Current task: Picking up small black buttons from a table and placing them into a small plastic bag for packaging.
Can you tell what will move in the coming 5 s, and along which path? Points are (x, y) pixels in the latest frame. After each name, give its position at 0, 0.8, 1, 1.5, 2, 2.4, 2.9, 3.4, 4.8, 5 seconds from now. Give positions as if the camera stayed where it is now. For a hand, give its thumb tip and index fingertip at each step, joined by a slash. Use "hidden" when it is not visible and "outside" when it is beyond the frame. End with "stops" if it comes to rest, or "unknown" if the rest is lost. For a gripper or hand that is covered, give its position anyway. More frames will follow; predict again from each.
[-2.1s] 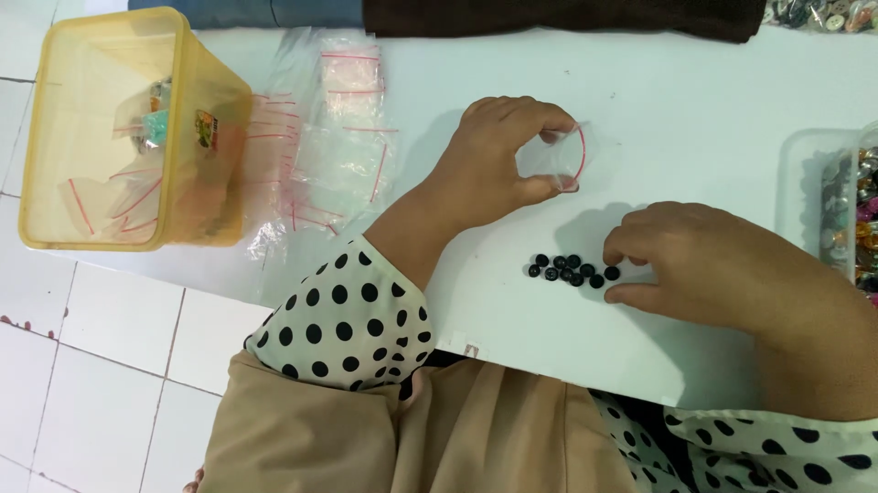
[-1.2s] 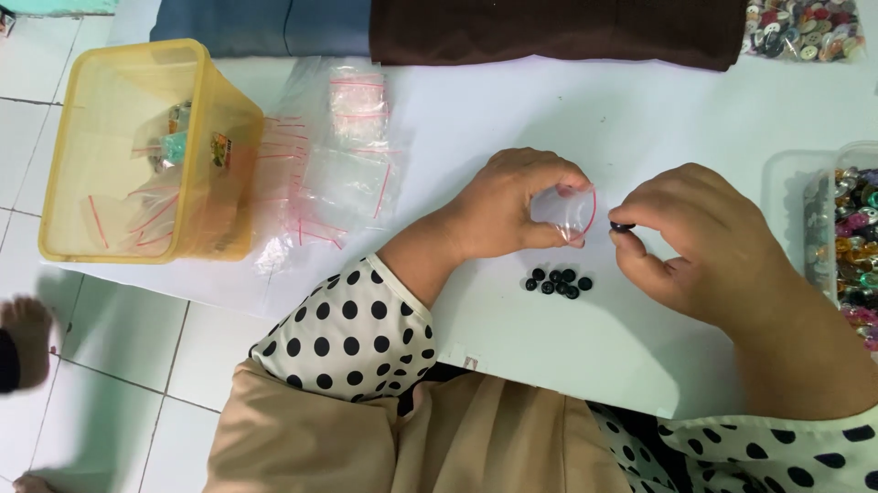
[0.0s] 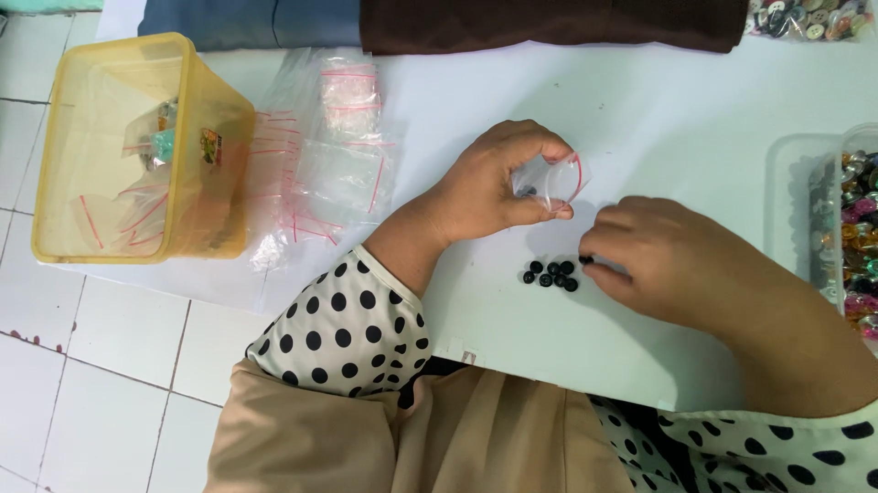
small clear zip bag with red seal: (549, 179) (561, 218) (561, 225) (546, 181) (553, 182) (548, 181) (548, 165) stops
left hand: (570, 214)/(568, 165) (579, 259)/(592, 194) (578, 275)/(602, 193) (572, 214)/(576, 155) (561, 228)/(578, 147) (561, 229)/(577, 152) (567, 216)/(576, 137) (566, 216)/(574, 134) stops
right hand: (593, 263)/(606, 260) (596, 213)/(582, 204) (581, 220)/(580, 205) (593, 215)/(594, 211) (574, 284)/(558, 266) (603, 218)/(596, 216) (595, 225)/(603, 216) (564, 273)/(556, 274) (555, 272)/(553, 270) (571, 239)/(561, 238)

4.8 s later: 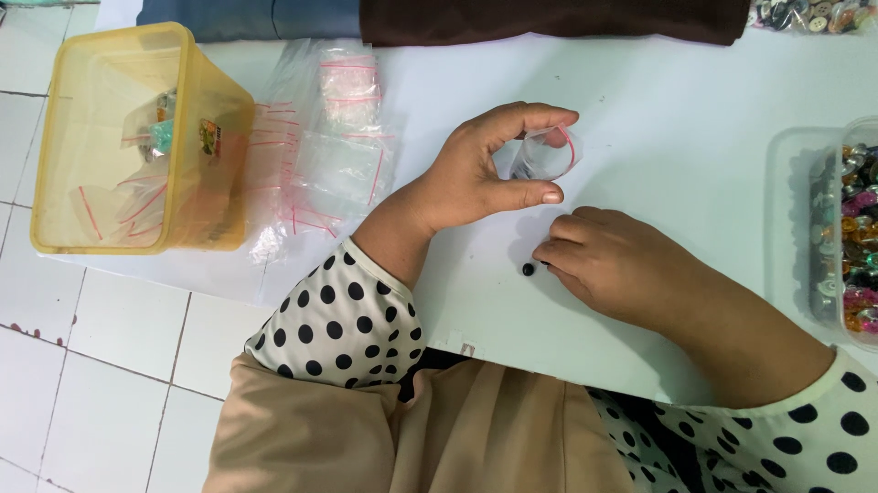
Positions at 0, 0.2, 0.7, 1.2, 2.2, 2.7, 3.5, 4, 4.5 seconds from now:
small clear zip bag with red seal: (543, 155) (542, 158) (548, 174) (525, 129) (566, 162) (606, 158) (601, 151) (593, 149) (592, 154)
left hand: (564, 200)/(567, 119) (560, 204)/(567, 124) (566, 216)/(581, 141) (540, 166)/(544, 96) (591, 200)/(580, 133) (585, 205)/(590, 168) (581, 196)/(576, 174) (572, 193)/(592, 161) (583, 198)/(585, 158)
right hand: (553, 265)/(551, 263) (569, 230)/(558, 228) (588, 224)/(577, 217) (542, 275)/(540, 288) (560, 232)/(601, 188) (614, 186)/(621, 176) (606, 192)/(611, 168) (609, 188)/(617, 163) (603, 196)/(610, 166)

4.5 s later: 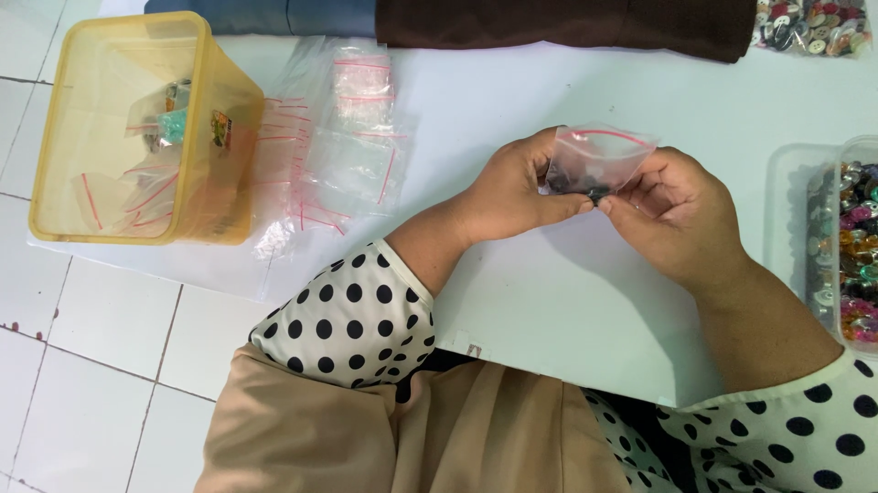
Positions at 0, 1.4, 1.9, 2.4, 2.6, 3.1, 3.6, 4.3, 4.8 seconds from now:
small clear zip bag with red seal: (598, 163) (575, 211) (574, 216) (576, 195) stops
left hand: (588, 204)/(592, 166) (506, 176)/(563, 185) (562, 209)/(557, 215) (556, 214)/(568, 210) (553, 208)/(560, 212) (546, 211)/(558, 214) (544, 231)/(558, 223) (545, 234)/(555, 224) (546, 229)/(540, 226)
right hand: (607, 204)/(615, 175) (635, 191)/(602, 193) (592, 207)/(596, 186) (589, 210)/(585, 206) (585, 214)/(580, 204) (589, 212)/(582, 204) (586, 222)/(578, 209) (589, 227)/(596, 212) (589, 227)/(596, 219)

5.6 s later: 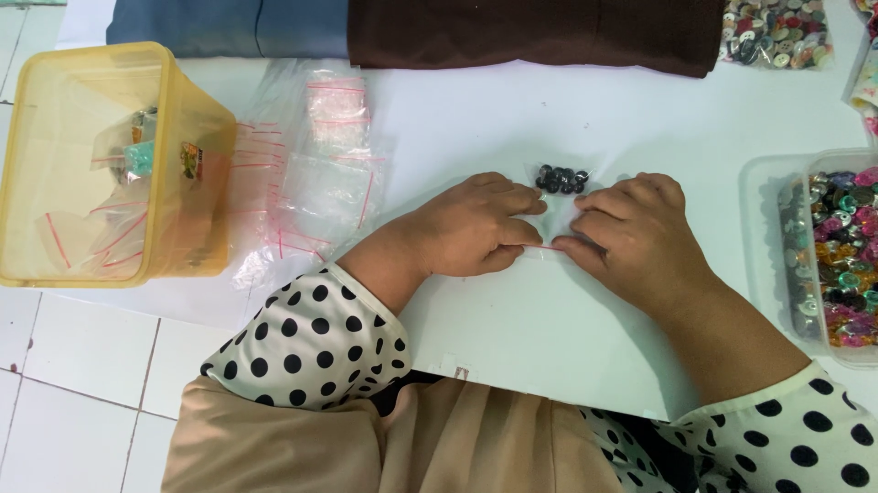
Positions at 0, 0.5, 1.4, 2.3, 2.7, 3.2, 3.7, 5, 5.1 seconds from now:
small clear zip bag with red seal: (557, 211) (557, 210) (554, 209) (554, 214) (555, 215) (544, 309) (491, 407) hidden hidden
left hand: (522, 247)/(533, 244) (515, 245)/(531, 248) (505, 249)/(538, 233) (510, 259)/(530, 250) (513, 257)/(523, 251) (526, 385)/(535, 328) (481, 433)/(475, 423) (283, 404)/(282, 374) (385, 411)/(385, 386)
right hand: (566, 238)/(579, 231) (582, 237)/(583, 234) (578, 239)/(575, 226) (572, 238)/(567, 229) (580, 240)/(574, 231) (573, 344)/(554, 326) (536, 413)/(532, 410) (357, 307)/(340, 297) (426, 341)/(415, 332)

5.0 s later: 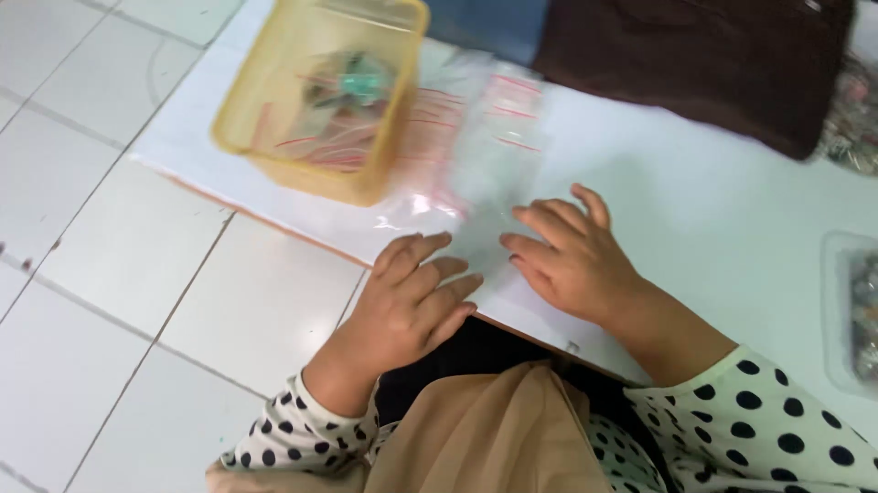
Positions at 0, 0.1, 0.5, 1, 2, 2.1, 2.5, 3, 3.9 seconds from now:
round silver button: hidden hidden hidden hidden hidden hidden hidden (662, 259) (637, 250)
round silver button: hidden hidden hidden hidden hidden hidden hidden (740, 281) (635, 263)
left hand: (476, 304)/(477, 280) (533, 343)/(535, 323) (668, 360)/(679, 349) outside outside (870, 245)/outside outside (691, 259)/(697, 260) (669, 247)/(658, 247)
right hand: (516, 254)/(506, 241) (559, 300)/(554, 290) (792, 297)/(784, 282) outside outside outside outside (805, 289)/(806, 297) (763, 277)/(761, 277)

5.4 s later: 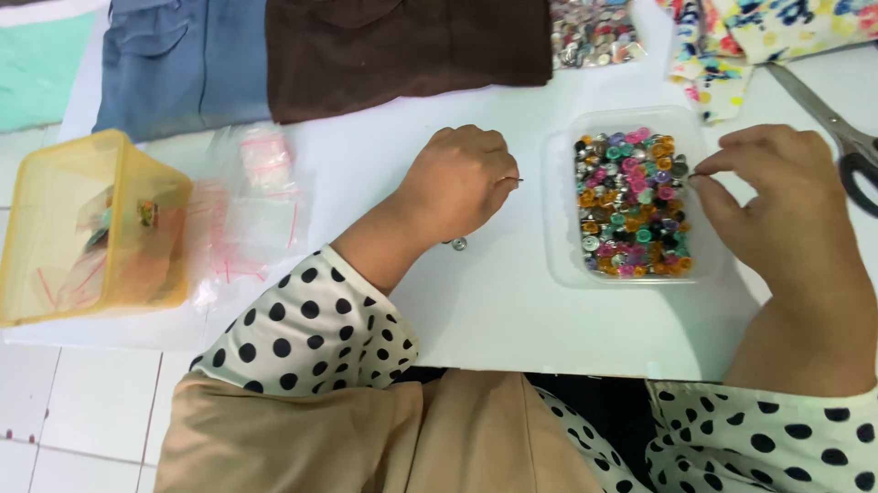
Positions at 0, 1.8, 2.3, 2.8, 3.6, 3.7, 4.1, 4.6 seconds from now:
round silver button: (519, 179) (440, 231) (443, 228) hidden hidden hidden hidden hidden
round silver button: (691, 175) (467, 234) (468, 240) (468, 240) hidden hidden hidden hidden
right hand: (693, 186)/(696, 174) (461, 236)/(458, 239) (479, 245)/(462, 239) (598, 226)/(591, 198) (633, 209)/(632, 211) (633, 207)/(635, 209) (639, 187)/(647, 197) (643, 185)/(647, 193)

